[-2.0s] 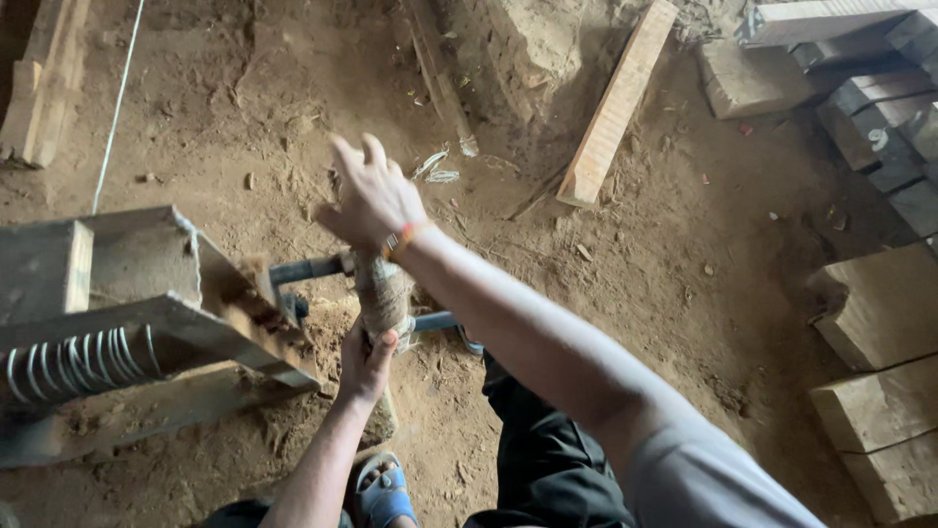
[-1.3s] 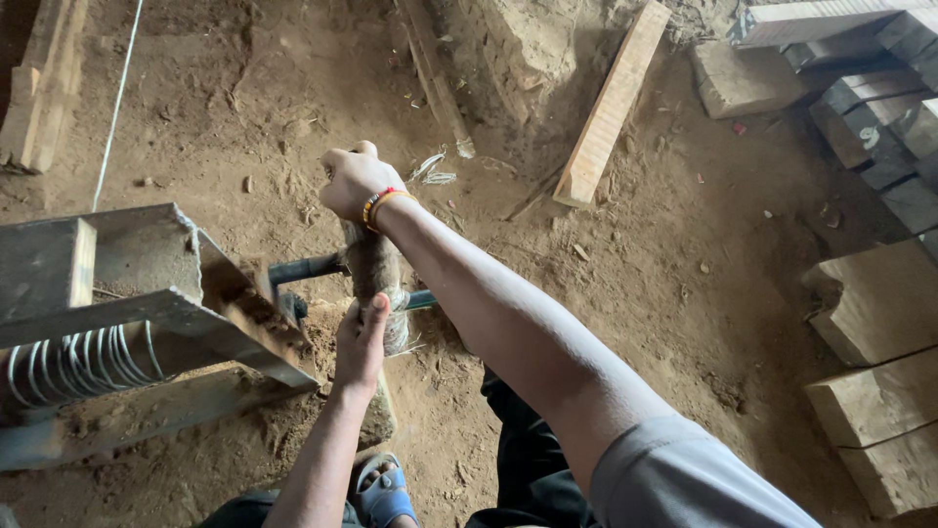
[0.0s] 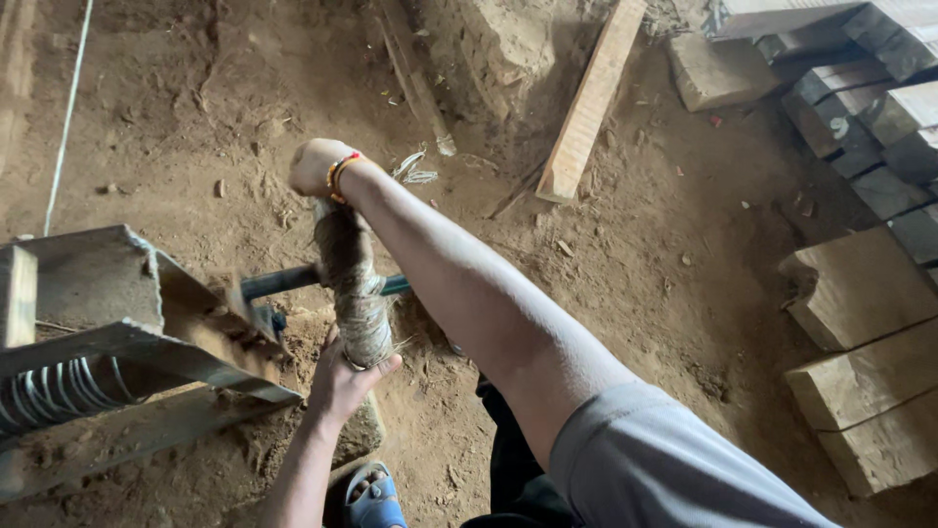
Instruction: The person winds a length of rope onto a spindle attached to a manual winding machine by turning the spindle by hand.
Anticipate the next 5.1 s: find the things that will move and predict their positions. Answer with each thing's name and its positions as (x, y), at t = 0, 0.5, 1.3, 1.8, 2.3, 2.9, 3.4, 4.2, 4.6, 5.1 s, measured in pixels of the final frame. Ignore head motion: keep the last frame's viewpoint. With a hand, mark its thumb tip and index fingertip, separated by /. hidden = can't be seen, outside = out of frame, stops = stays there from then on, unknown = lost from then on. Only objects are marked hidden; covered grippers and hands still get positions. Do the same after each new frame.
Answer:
left hand: (397, 357)/(378, 329) (390, 347)/(374, 328) (356, 363)/(361, 318) (362, 352)/(379, 327) (348, 334)/(370, 345) (353, 327)/(368, 340) (355, 344)/(343, 299) (347, 340)/(351, 306) (335, 325)/(350, 305) (359, 363)/(364, 341)
right hand: (300, 180)/(298, 180) (302, 189)/(310, 183) (293, 138)/(318, 116) (309, 229)/(325, 162) (298, 196)/(319, 158) (319, 216)/(345, 183) (348, 208)/(387, 214) (342, 190)/(379, 200) (338, 175)/(372, 187) (337, 170)/(367, 179)

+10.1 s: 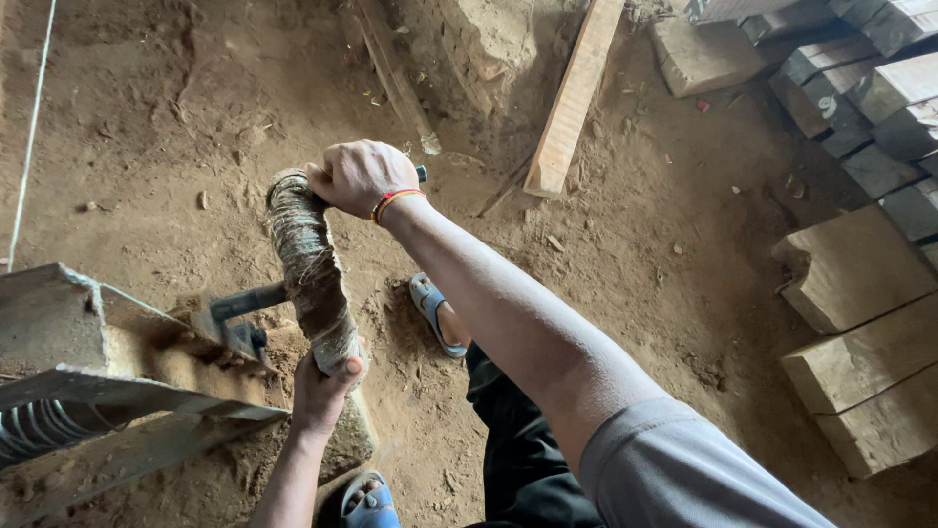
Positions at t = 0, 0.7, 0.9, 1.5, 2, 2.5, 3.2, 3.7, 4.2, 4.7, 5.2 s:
left hand: (354, 365)/(355, 341) (351, 344)/(347, 358) (348, 342)/(349, 349) (363, 382)/(353, 349) (362, 373)/(348, 349) (360, 361)/(355, 355) (355, 377)/(351, 351) (361, 364)/(358, 342) (364, 359)/(365, 342) (355, 354)/(355, 337) (352, 338)/(355, 345)
right hand: (313, 169)/(342, 181) (312, 157)/(342, 169) (311, 158)/(340, 167) (309, 157)/(340, 167) (305, 159)/(335, 169) (306, 155)/(335, 166) (311, 151)/(340, 168) (310, 156)/(339, 159) (325, 186)/(338, 168) (325, 194)/(338, 185) (326, 196)/(342, 191)

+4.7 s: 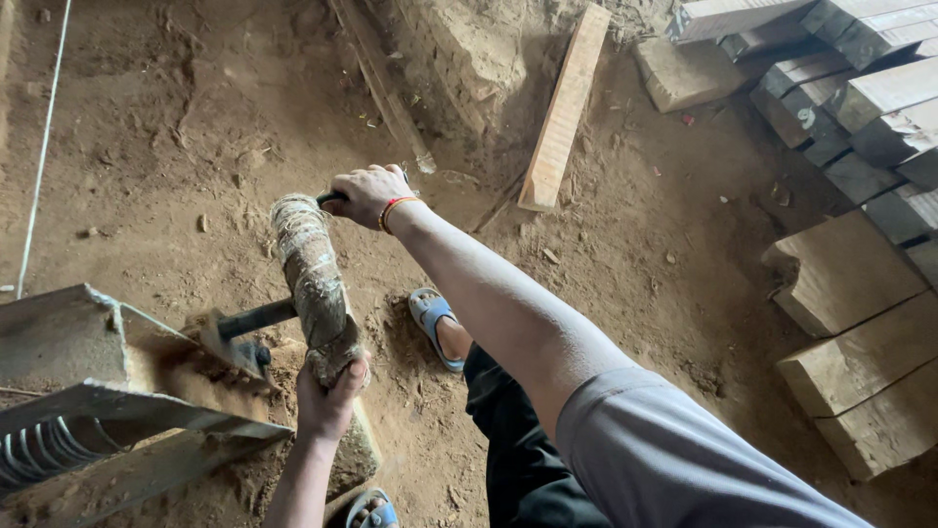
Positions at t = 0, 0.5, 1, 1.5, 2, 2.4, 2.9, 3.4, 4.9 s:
twine-wrapped hand wheel with crank handle: (317, 289) (321, 291) (317, 297) (324, 301) (329, 295) (330, 293) (339, 287) (340, 284) (325, 304)
left hand: (358, 366)/(358, 350) (355, 350)/(358, 358) (376, 400)/(354, 359) (375, 405)/(355, 354) (377, 403)/(356, 364) (363, 393)/(360, 369) (377, 375)/(355, 365) (359, 359)/(352, 365) (328, 260)/(288, 202)
right hand: (325, 210)/(338, 201) (326, 211)/(341, 206) (322, 210)/(339, 205) (325, 217)/(340, 209) (335, 220)/(344, 215) (337, 230)/(345, 221) (355, 235)/(355, 228) (364, 241)/(371, 234) (356, 275)/(350, 252)

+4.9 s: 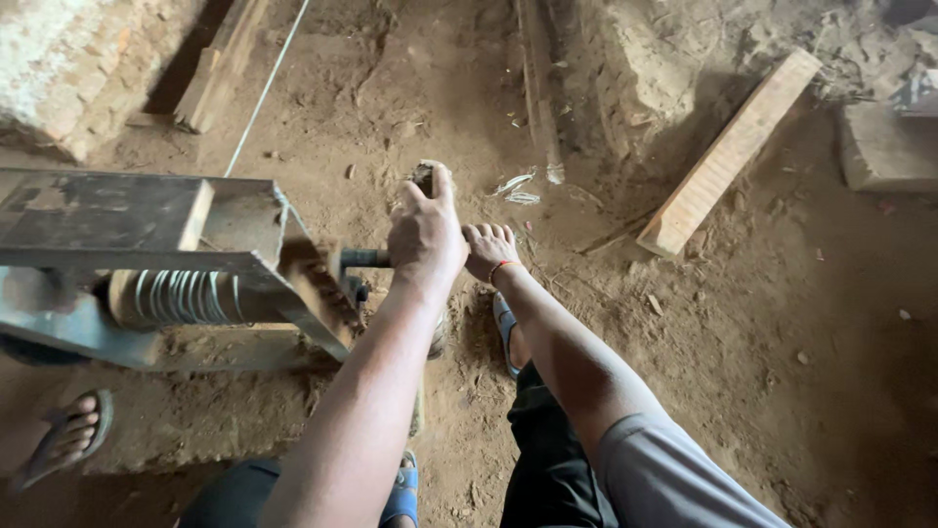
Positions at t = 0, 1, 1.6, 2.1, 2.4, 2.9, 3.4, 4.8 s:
left hand: (447, 219)/(434, 162) (447, 188)/(436, 170) (445, 225)/(407, 171) (441, 260)/(395, 205) (441, 240)/(393, 183) (438, 229)/(395, 177) (440, 215)/(403, 175) (441, 200)/(430, 192)
right hand: (461, 249)/(463, 229) (454, 283)/(463, 262) (454, 284)/(462, 265) (456, 280)/(462, 267) (450, 290)/(460, 270) (447, 305)/(457, 288) (450, 316)/(460, 297) (456, 306)/(460, 293)

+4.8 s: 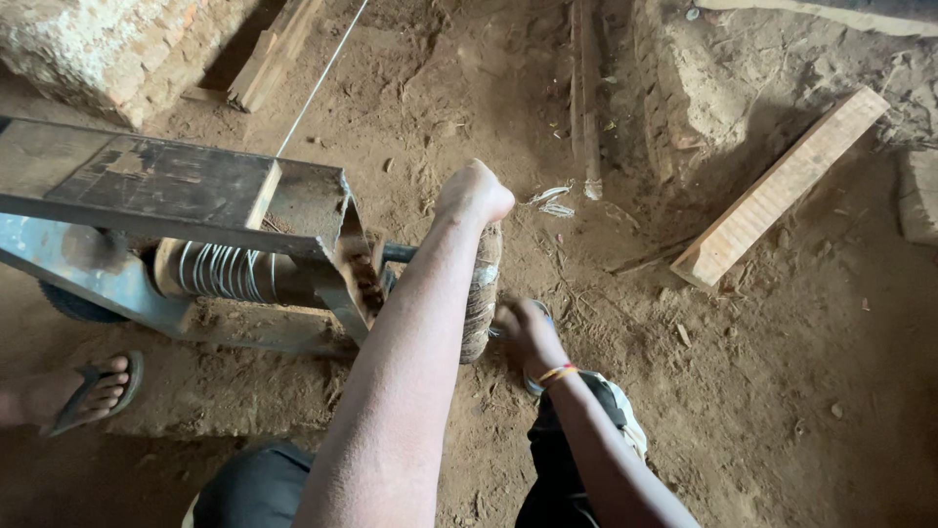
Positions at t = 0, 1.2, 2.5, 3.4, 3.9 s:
left hand: (495, 203)/(483, 193) (443, 227)/(449, 235) (480, 364)/(444, 290) (472, 350)/(468, 340) (442, 345)/(456, 293)
right hand: (494, 310)/(497, 297) (454, 250)/(503, 188) (454, 221)/(483, 169) (461, 193)/(483, 183) (458, 198)/(477, 185)

